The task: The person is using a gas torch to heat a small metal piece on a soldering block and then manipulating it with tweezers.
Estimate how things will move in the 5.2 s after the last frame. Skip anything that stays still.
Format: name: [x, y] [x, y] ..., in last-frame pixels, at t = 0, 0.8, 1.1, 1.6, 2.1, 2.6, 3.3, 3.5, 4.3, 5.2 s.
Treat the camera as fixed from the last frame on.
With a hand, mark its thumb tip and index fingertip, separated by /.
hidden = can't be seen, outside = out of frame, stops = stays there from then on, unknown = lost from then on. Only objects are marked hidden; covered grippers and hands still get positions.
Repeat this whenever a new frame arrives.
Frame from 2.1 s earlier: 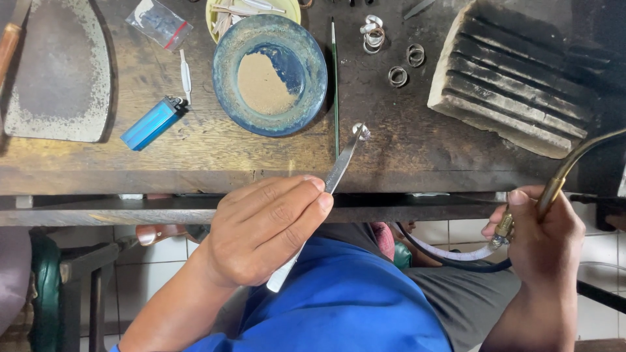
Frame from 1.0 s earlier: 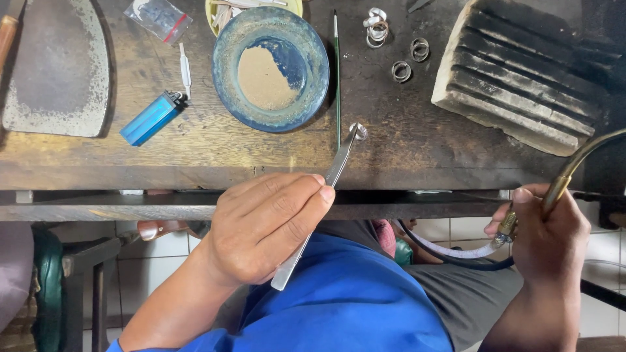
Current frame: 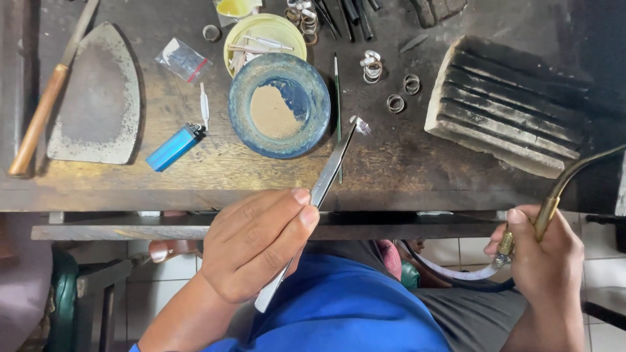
metal tweezers: [315, 200] [158, 164] [140, 131] [143, 96] [276, 156] [356, 172] [334, 198] [331, 195] [302, 153] [163, 60]
small silver ring: [361, 125] [164, 77] [147, 51] [162, 21] [313, 97] [382, 116] [369, 152] [368, 152] [367, 151] [263, 86]
gas torch with curved neck: [554, 198] hidden hidden hidden [535, 173] [545, 196] [542, 198] [539, 203] [537, 204] [541, 212]
left hand: [305, 228]/[311, 217] [161, 178]/[156, 168] [144, 145]/[138, 134] [147, 107]/[138, 95] [274, 177]/[274, 161] [358, 179]/[361, 174] [333, 204]/[337, 201] [328, 203]/[333, 199] [316, 153]/[318, 149] [170, 61]/[176, 68]

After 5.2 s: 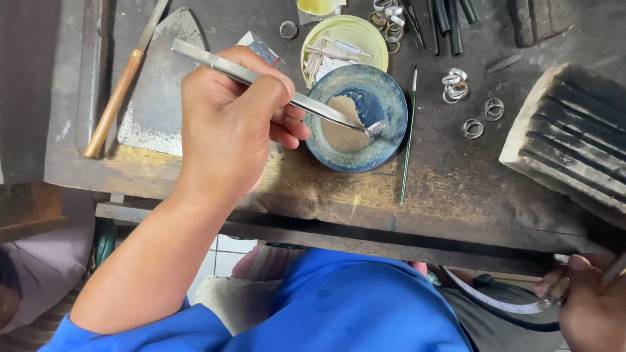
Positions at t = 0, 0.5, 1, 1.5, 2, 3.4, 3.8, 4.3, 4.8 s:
metal tweezers: [274, 89] [267, 89] [270, 87] [275, 88] [266, 95] [269, 111] [276, 104] [305, 80] [350, 90]
small silver ring: [375, 128] [374, 112] [378, 111] [381, 111] [378, 103] [383, 108] [389, 116] [399, 134] [408, 155]
left hand: [280, 90]/[286, 99] [276, 85]/[270, 97] [274, 82]/[266, 100] [274, 81]/[268, 96] [278, 94]/[274, 106] [286, 110]/[286, 116] [292, 107]/[289, 119] [317, 82]/[301, 95] [346, 90]/[329, 93]
right hand: [581, 256]/[569, 263] [584, 256]/[573, 257] [583, 258]/[574, 259] [586, 255]/[575, 258] [560, 262]/[580, 260] [581, 253]/[565, 261] stops

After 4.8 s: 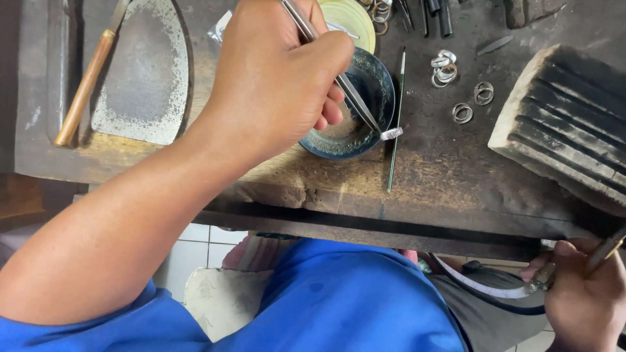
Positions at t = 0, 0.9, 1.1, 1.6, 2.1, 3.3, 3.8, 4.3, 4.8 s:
metal tweezers: [329, 64] [322, 69] [318, 74] [422, 167] [430, 175] [586, 72] [579, 72] [582, 71] [531, 164]
small silver ring: [391, 134] [412, 138] [407, 140] [490, 161] [495, 169] [576, 151] [569, 150] [578, 150] outside
left hand: [326, 64]/[306, 66] [328, 67]/[325, 76] [323, 69]/[321, 77] [443, 162]/[438, 172] [443, 178]/[443, 174] [598, 61]/[587, 68] [589, 57]/[578, 68] [596, 56]/[585, 62] [527, 176]/[549, 153]
right hand: [567, 240]/[553, 250] [565, 242]/[563, 247] [564, 241]/[562, 244] [565, 241]/[561, 248] [567, 234]/[565, 247] [574, 242]/[568, 252] [572, 241]/[566, 253] [574, 240]/[568, 250] [573, 238]/[571, 247]

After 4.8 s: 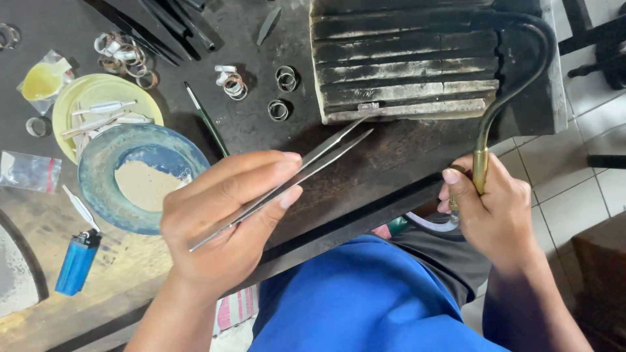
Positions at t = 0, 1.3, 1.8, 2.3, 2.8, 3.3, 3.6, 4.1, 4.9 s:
metal tweezers: [286, 183] [288, 147] [288, 145] [291, 149] [287, 150] [286, 155] [273, 144] [272, 185] [309, 179]
blue lighter: [77, 263] [77, 263] [77, 263] [77, 263] [77, 263] [77, 263] [77, 263] [77, 263] [90, 272]
left hand: [298, 190]/[289, 168] [301, 150]/[295, 132] [297, 148]/[292, 130] [300, 152]/[297, 137] [296, 150]/[292, 135] [300, 156]/[293, 136] [280, 147]/[272, 126] [259, 195]/[270, 188] [94, 266]/[80, 253]

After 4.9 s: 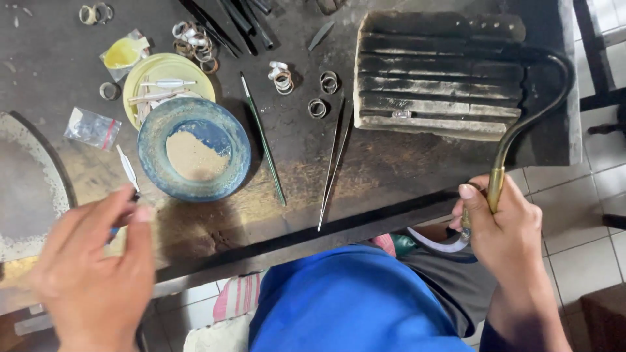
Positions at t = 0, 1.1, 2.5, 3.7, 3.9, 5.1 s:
gas torch with curved neck: [498, 168] [518, 212] [499, 226] [486, 229] [487, 228] [491, 218]
blue lighter: [119, 220] [204, 268] [467, 229] [479, 170] [478, 169] hidden
left hand: [135, 203]/[127, 188] [217, 269]/[207, 254] [424, 175]/[509, 219] [434, 108]/[520, 157] [430, 106]/[523, 155] [461, 138]/[483, 128]
right hand: [464, 185]/[467, 193] [488, 227]/[484, 215] [473, 248]/[473, 238] [463, 244]/[462, 239] [465, 243]/[462, 240] [475, 238]/[478, 236]

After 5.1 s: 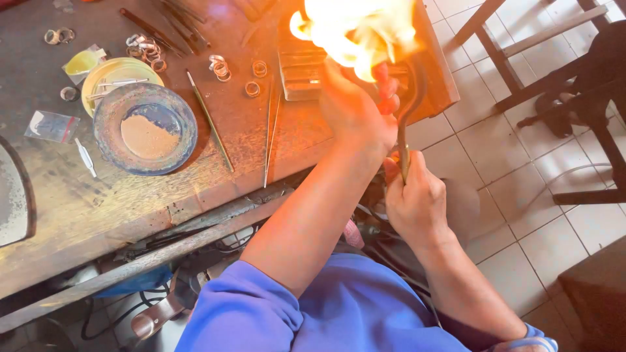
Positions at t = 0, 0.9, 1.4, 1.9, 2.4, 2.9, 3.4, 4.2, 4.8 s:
metal tweezers: [271, 133] [271, 133] [271, 133] [274, 127] [232, 149] [231, 152] [268, 142] [279, 141] [293, 132]
gas torch with curved neck: [403, 147] [431, 153] [433, 160] [429, 156] [426, 158] [420, 157] [419, 158] [424, 165] [424, 164]
blue lighter: hidden [71, 224] [90, 180] stops
left hand: [346, 65]/[359, 56] [82, 235]/[67, 210] [128, 192]/[103, 170] [265, 158]/[259, 171] [217, 136]/[218, 142] [247, 121]/[238, 109] [274, 122]/[267, 107] [281, 126]/[273, 114] [293, 116]/[287, 102]
right hand: [396, 167]/[398, 165] [418, 170]/[421, 174] [419, 174]/[424, 178] [414, 172]/[416, 173] [412, 173]/[416, 174] [408, 172]/[412, 171] [408, 175]/[409, 176] stops

